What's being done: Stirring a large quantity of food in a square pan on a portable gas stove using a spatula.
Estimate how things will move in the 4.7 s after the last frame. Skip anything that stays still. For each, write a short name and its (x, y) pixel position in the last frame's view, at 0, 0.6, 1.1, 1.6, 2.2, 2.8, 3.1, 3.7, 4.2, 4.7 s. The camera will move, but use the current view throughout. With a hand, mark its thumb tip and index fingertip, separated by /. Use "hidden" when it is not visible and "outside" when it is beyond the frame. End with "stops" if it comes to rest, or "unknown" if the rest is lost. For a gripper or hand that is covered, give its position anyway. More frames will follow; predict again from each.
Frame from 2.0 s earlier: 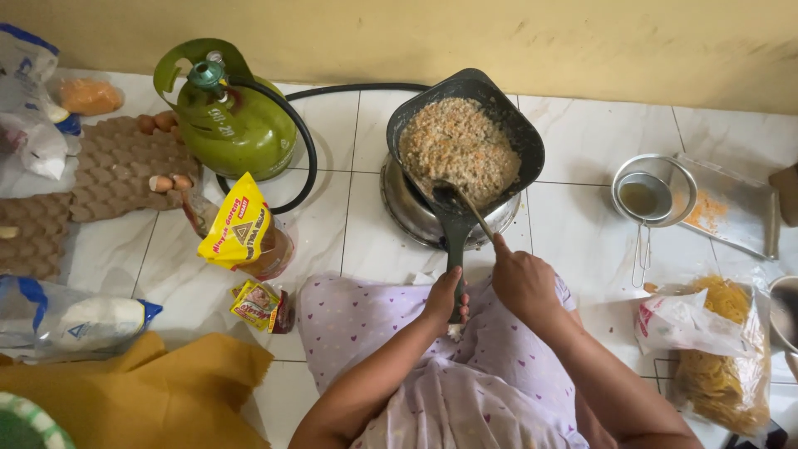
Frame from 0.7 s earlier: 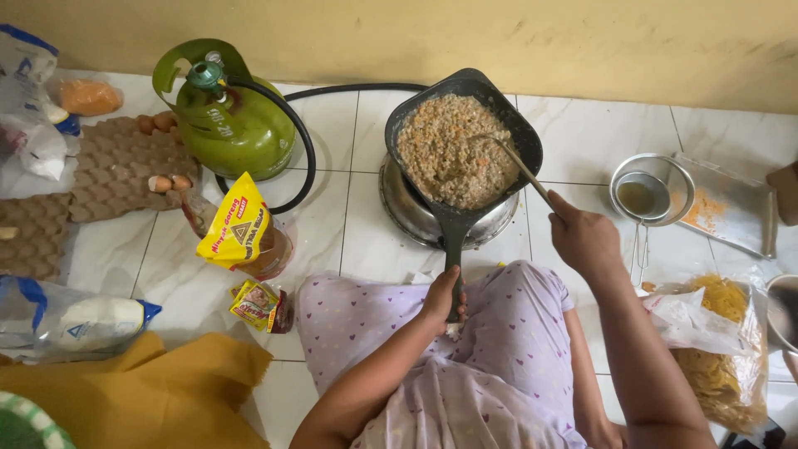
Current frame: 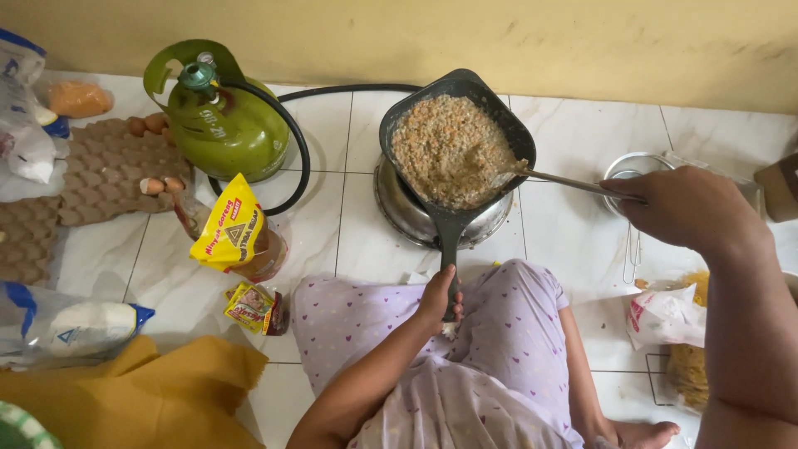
long-handled metal spatula: (565, 181) (530, 186) (468, 159) (489, 192) (531, 200) (445, 185) (442, 171) (434, 159) (517, 160) (465, 164)
right hand: (632, 204)/(614, 192) (584, 200)/(563, 191) (488, 200)/(486, 184) (538, 223)/(523, 206) (599, 226)/(580, 210) (480, 230)/(474, 213) (470, 224)/(469, 204) (448, 208)/(450, 193) (525, 204)/(530, 195) (488, 215)/(488, 193)

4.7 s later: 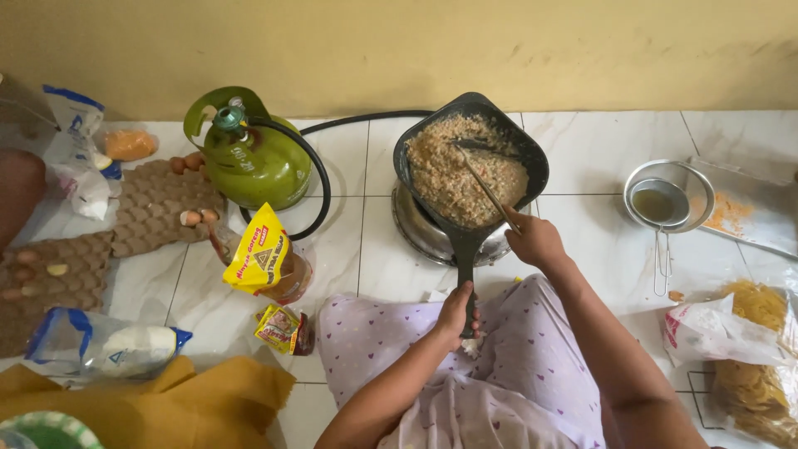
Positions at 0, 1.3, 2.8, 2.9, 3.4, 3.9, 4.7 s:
long-handled metal spatula: (483, 185) (502, 178) (465, 194) (480, 202) (550, 214) (491, 229) (508, 200)
right hand: (507, 235)/(506, 213) (529, 221)/(531, 207) (509, 236)/(502, 220) (532, 237)/(517, 217) (626, 246)/(609, 228) (521, 279)/(523, 253) (557, 233)/(547, 220)

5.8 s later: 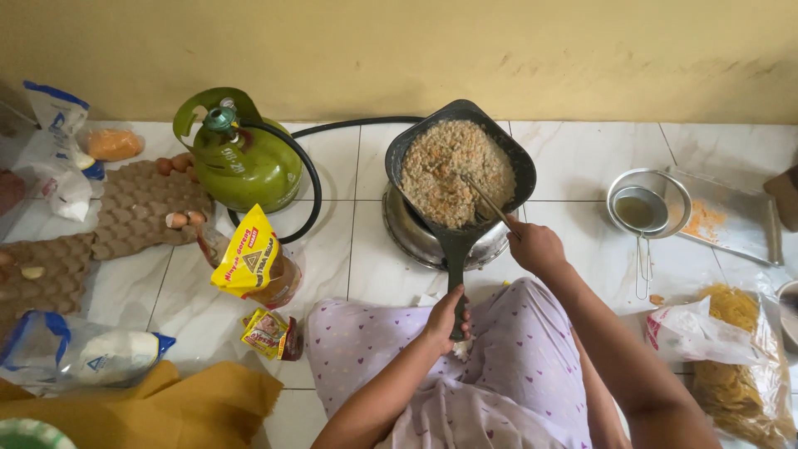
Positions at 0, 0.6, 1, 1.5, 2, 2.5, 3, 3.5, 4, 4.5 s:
long-handled metal spatula: (483, 196) (530, 185) (477, 207) (487, 215) (498, 237) (463, 215) (459, 197) (517, 183) (485, 223) (490, 217)
right hand: (513, 236)/(509, 224) (548, 230)/(550, 222) (489, 235)/(490, 232) (533, 267)/(529, 250) (549, 271)/(538, 259) (497, 262)/(487, 238) (491, 237)/(482, 219) (549, 230)/(545, 212) (520, 271)/(521, 257) (517, 264)/(517, 250)

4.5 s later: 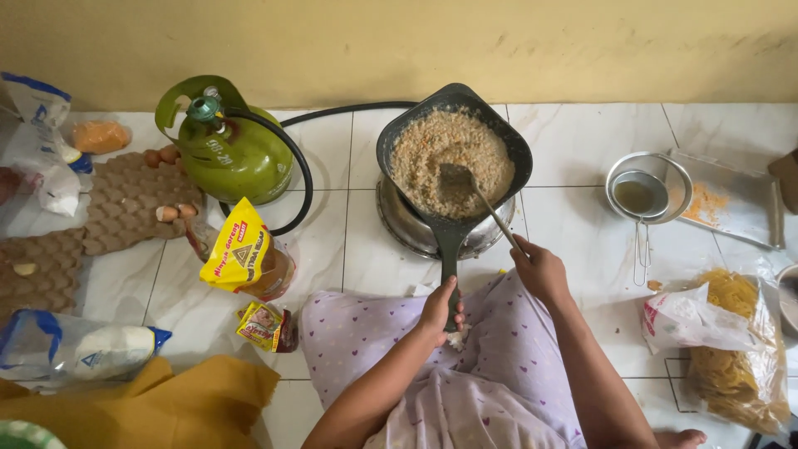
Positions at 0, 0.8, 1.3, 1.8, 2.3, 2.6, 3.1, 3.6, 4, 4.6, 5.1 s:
long-handled metal spatula: (487, 207) (496, 188) (521, 178) (471, 186) (482, 237) (465, 220) (488, 233) (434, 191) (447, 175) (447, 192) (518, 203)
right hand: (515, 254)/(515, 240) (505, 232)/(509, 223) (535, 226)/(539, 215) (493, 234)/(494, 228) (522, 285)/(522, 272) (492, 266)/(493, 251) (527, 272)/(527, 258) (457, 239)/(458, 224) (469, 227)/(472, 210) (481, 232)/(478, 217) (585, 227)/(566, 211)

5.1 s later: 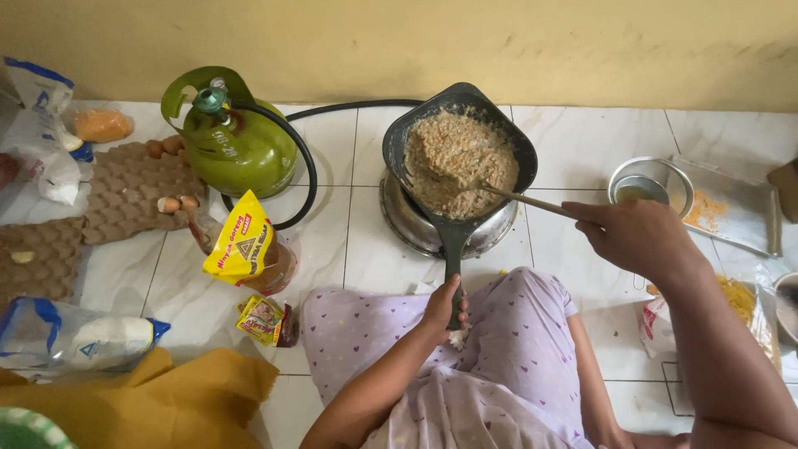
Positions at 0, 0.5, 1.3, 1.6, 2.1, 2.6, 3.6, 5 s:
long-handled metal spatula: (524, 200) (484, 213) (522, 181) (530, 214) (473, 179) (555, 190) (506, 180) (507, 199)
right hand: (590, 225)/(572, 208) (517, 250)/(508, 232) (576, 213)/(570, 198) (577, 241)/(563, 226) (495, 212)/(495, 198) (604, 214)/(596, 200) (543, 212)/(544, 202) (557, 238)/(548, 221)

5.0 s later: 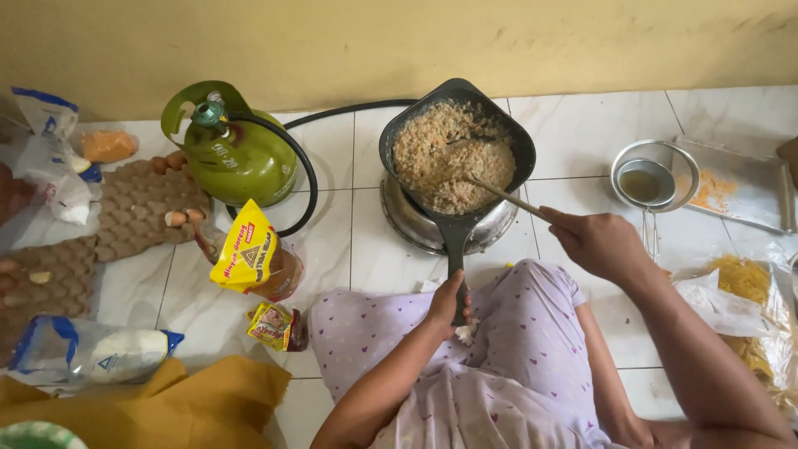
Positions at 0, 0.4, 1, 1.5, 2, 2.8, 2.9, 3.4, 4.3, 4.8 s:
long-handled metal spatula: (505, 196) (528, 208) (456, 183) (511, 172) (484, 191) (519, 193) (530, 170) (484, 172) (501, 186) (508, 162)
right hand: (556, 232)/(547, 216) (577, 224)/(566, 221) (485, 225)/(480, 204) (565, 174)/(559, 166) (511, 223)/(509, 209) (562, 229)/(556, 214) (570, 216)/(568, 200) (499, 200)/(500, 196) (521, 248)/(524, 229) (515, 198)/(510, 189)

